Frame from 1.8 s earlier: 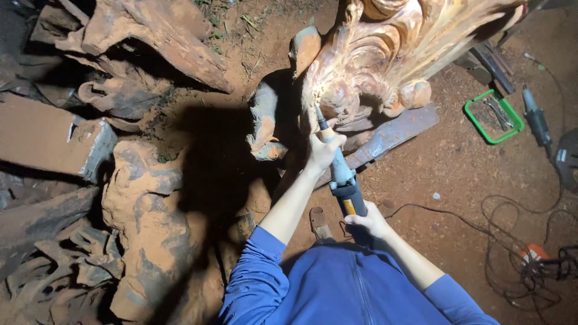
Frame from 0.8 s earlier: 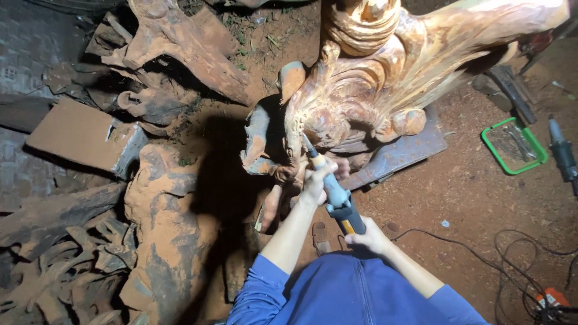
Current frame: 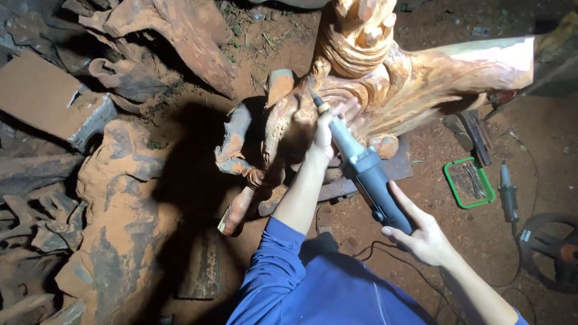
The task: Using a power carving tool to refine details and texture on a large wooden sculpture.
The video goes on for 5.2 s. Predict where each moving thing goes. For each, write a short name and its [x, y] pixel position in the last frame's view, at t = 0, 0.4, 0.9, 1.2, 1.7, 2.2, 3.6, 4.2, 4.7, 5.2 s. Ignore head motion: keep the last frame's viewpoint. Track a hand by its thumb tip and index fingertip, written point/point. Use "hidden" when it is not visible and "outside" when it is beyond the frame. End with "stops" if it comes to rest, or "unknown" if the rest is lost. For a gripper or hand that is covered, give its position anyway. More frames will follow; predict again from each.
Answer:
dark die grinder with yellow label: [363, 168] [362, 155] [386, 136] [394, 126] [396, 116] [398, 123] [390, 128] [397, 120] [402, 119] [387, 129]
left hand: [341, 106]/[349, 100] [337, 100]/[346, 87] [348, 93]/[348, 79] [352, 89]/[347, 82] [354, 83]/[352, 77] [363, 72]/[368, 68] [357, 75]/[347, 81] [353, 70]/[356, 79] [362, 73]/[372, 62] [364, 79]/[360, 76]
right hand: [384, 231]/[391, 183] [388, 218]/[392, 168] [429, 187]/[419, 142] [444, 165]/[426, 125] [445, 146]/[424, 111] [440, 169]/[428, 124] [426, 192]/[425, 137] [442, 185]/[435, 124] [452, 178]/[443, 122] [418, 176]/[413, 134]

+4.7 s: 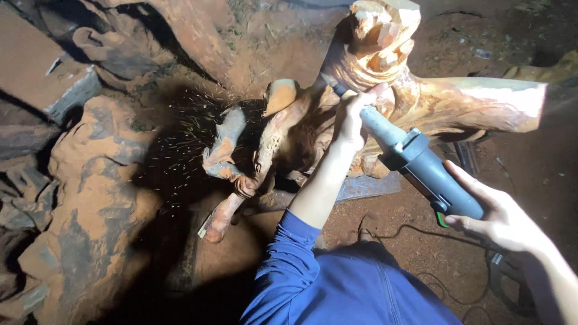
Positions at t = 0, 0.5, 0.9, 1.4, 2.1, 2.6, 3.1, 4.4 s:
dark die grinder with yellow label: [406, 153] [388, 155] [391, 153] [393, 145] [388, 144] [391, 140] [397, 144] [412, 110]
left hand: [372, 98]/[384, 86] [372, 101]/[368, 96] [373, 99]/[366, 96] [379, 97]/[371, 95] [376, 93]/[359, 99] [375, 97]/[368, 100] [369, 102]/[369, 94] [346, 104]/[350, 101]
right hand: [450, 222]/[449, 161] [411, 205]/[412, 162] [415, 196]/[412, 154] [415, 188]/[409, 146] [409, 181]/[403, 142] [416, 175]/[407, 138] [430, 180]/[419, 140] unknown

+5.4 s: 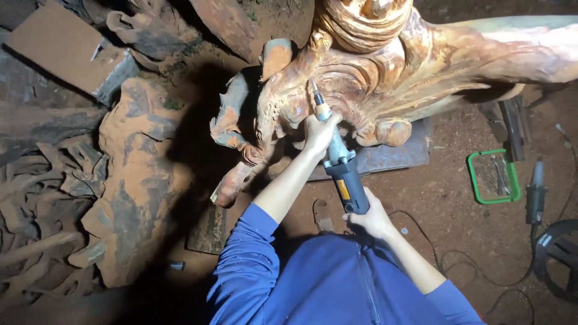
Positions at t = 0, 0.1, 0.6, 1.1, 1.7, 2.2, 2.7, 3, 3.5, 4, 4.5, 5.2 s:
dark die grinder with yellow label: [342, 168] [345, 166] [345, 164] [348, 164] [352, 164] [382, 209] [375, 228] [326, 236] [265, 294] outside outside outside
left hand: [341, 118]/[334, 124] [340, 116]/[334, 122] [338, 115]/[331, 121] [339, 117]/[334, 121] [342, 117]/[333, 119] [369, 160]/[368, 157] [352, 183]/[352, 182] [284, 202]/[283, 197] [217, 279]/[216, 274] [224, 306]/[224, 302] outside/[293, 322] outside
right hand: [342, 222]/[350, 198] [345, 220]/[352, 195] [347, 214]/[352, 190] [352, 212]/[355, 186] [360, 217]/[362, 195] [400, 254]/[385, 222] [402, 266]/[379, 227] [397, 271]/[376, 240] [401, 304]/[395, 284] outside [500, 317]/[498, 308] [484, 323]/[479, 309]

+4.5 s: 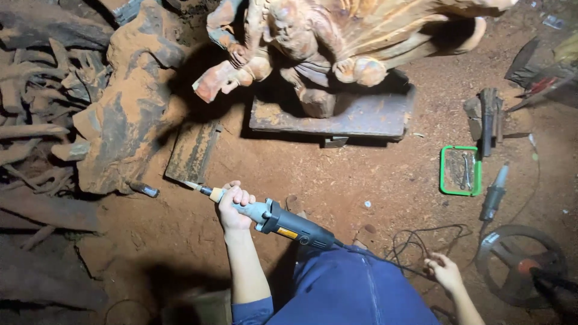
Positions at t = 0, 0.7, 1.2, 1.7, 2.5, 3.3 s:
dark die grinder with yellow label: [274, 218] [299, 248] [274, 250] [260, 255] [257, 257] [351, 257]
left hand: [236, 189]/[237, 186] [262, 217]/[263, 214] [240, 221]/[242, 218] [233, 229]/[239, 219] [229, 233]/[232, 229] [357, 224]/[360, 222]
right hand: [425, 259]/[426, 254] [407, 250]/[406, 242] [310, 298]/[296, 254] [283, 298]/[276, 262] [278, 302]/[274, 267] [381, 321]/[374, 269]

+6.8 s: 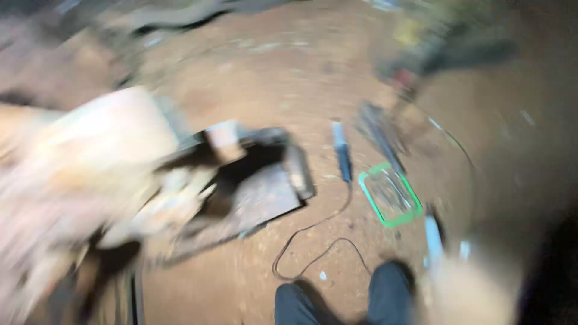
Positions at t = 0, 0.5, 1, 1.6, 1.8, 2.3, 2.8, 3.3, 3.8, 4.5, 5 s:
teal die grinder with silver neck: [435, 253] hidden hidden outside outside outside outside [24, 152] [12, 128] [49, 135] [57, 128]

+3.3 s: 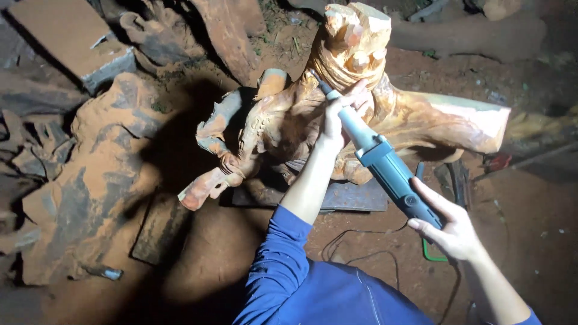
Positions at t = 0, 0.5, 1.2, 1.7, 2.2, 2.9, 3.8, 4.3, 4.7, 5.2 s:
teal die grinder with silver neck: [377, 153] [378, 141] [383, 145] [385, 141] [385, 146] [299, 166] [278, 164] [280, 168] [287, 171] [294, 175]
left hand: [351, 101]/[364, 84] [350, 93]/[360, 87] [352, 97]/[357, 97] [354, 101]/[356, 102] [350, 106]/[355, 98] [311, 112]/[311, 96] [303, 115]/[310, 95] [303, 120]/[309, 97] [306, 121]/[310, 99] [308, 122]/[308, 99]
right hand: [410, 224]/[415, 182] [423, 208]/[421, 164] [429, 209]/[427, 168] [435, 204]/[430, 163] [434, 205]/[426, 164] [290, 221]/[292, 206] [252, 212]/[259, 201] [255, 216]/[260, 203] [267, 221]/[273, 204] [279, 225]/[284, 210]

